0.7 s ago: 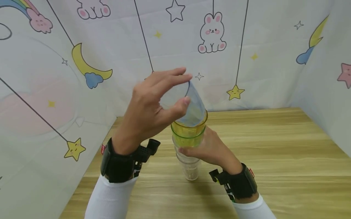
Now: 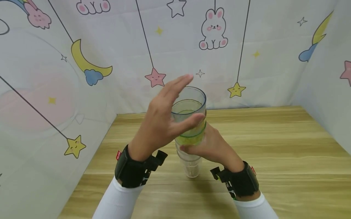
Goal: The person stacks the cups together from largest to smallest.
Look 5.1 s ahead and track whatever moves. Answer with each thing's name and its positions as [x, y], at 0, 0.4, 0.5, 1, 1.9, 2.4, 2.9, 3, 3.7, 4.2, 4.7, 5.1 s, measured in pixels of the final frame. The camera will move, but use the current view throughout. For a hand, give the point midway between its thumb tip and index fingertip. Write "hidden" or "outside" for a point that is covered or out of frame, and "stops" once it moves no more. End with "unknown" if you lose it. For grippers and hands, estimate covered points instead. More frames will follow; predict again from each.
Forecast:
left hand: [194, 97] [177, 102] [176, 105] [175, 119] [152, 123] [148, 124] [145, 128] [144, 129] [141, 138] [139, 143] [136, 145] [138, 142]

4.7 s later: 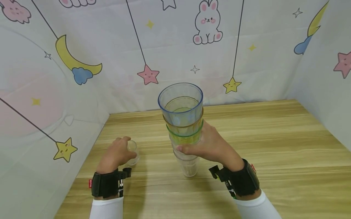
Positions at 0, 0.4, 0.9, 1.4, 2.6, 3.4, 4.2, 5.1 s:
small clear cup: [131, 153] [133, 150] [140, 144] [146, 140] [152, 131] [143, 121] [132, 98] hidden
left hand: [130, 146] [132, 143] [137, 135] [145, 130] [143, 120] [131, 105] [117, 78] unknown

